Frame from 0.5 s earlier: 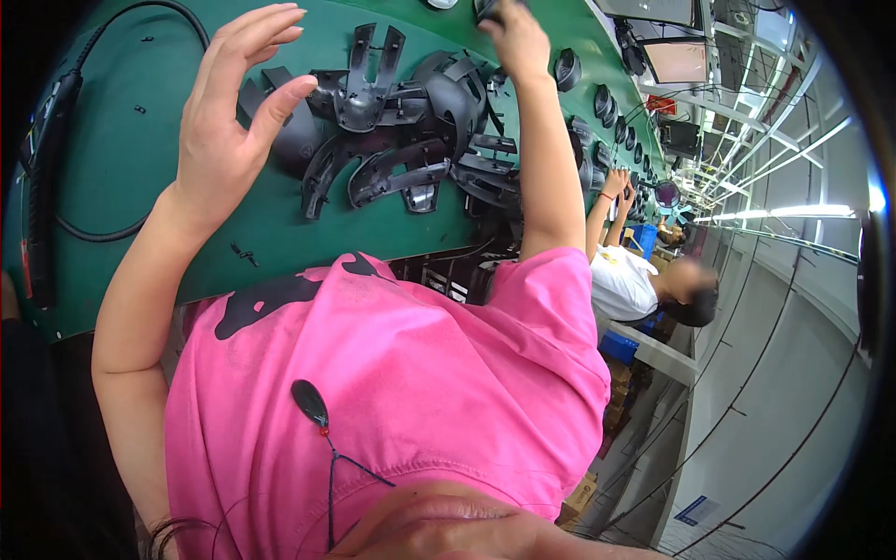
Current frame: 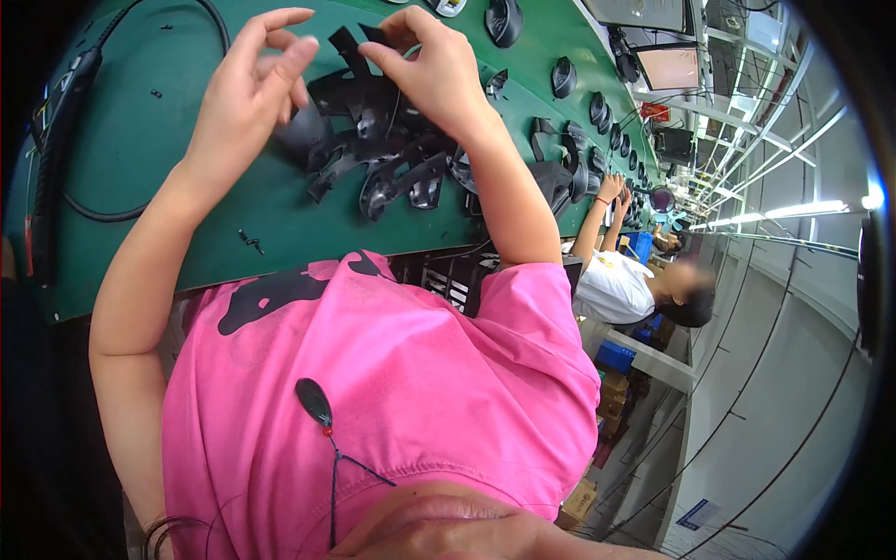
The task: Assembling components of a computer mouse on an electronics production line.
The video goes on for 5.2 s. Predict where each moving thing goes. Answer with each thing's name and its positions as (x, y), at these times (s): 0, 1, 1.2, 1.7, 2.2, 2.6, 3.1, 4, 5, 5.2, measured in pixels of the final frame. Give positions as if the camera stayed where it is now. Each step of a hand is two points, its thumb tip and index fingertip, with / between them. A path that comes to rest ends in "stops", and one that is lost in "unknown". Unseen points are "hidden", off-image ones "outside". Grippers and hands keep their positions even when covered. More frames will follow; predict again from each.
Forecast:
black slotted mouse top shell: (340, 92) (359, 88) (352, 99) (381, 43) outside outside (334, 34) (341, 57) (326, 116) outside
black mouse body with ribbed grip: hidden hidden hidden hidden (461, 10) (477, 5) (309, 71) (330, 85) (329, 134) outside
left hand: (314, 50)/(317, 30) (314, 121)/(351, 46) (319, 120)/(347, 52) (305, 78)/(301, 31) (302, 73)/(299, 16) (307, 62)/(308, 11) (276, 0)/outside (293, 11)/(338, 8) (297, 31)/(334, 47) (273, 10)/outside
right hand: (367, 59)/(387, 41) (375, 137)/(387, 45) (378, 132)/(379, 42) (398, 76)/(407, 5) outside outside (329, 69)/outside (358, 122)/(338, 97) (368, 155)/(354, 130) (556, 17)/outside

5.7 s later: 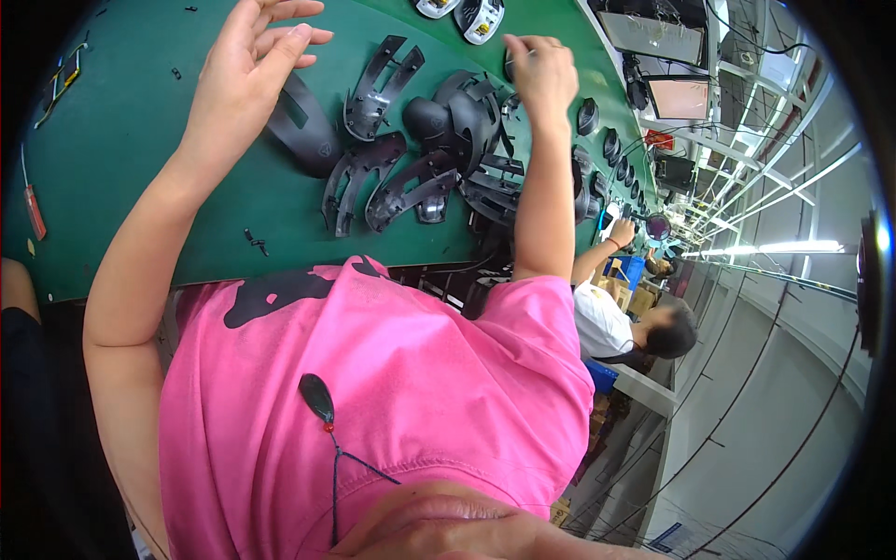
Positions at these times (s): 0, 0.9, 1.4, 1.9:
black mouse body with ribbed grip: (514, 63) (530, 75) stops
black slotted mouse top shell: (378, 91) (395, 75) (384, 91) (429, 31)
left hand: (297, 29)/outside (334, 62)/(339, 29) (324, 106)/(379, 43) (338, 68)/(340, 6)
right hand: (492, 48)/(515, 43) (402, 132)/(377, 53) (401, 135)/(410, 64) (441, 59)/(477, 7)

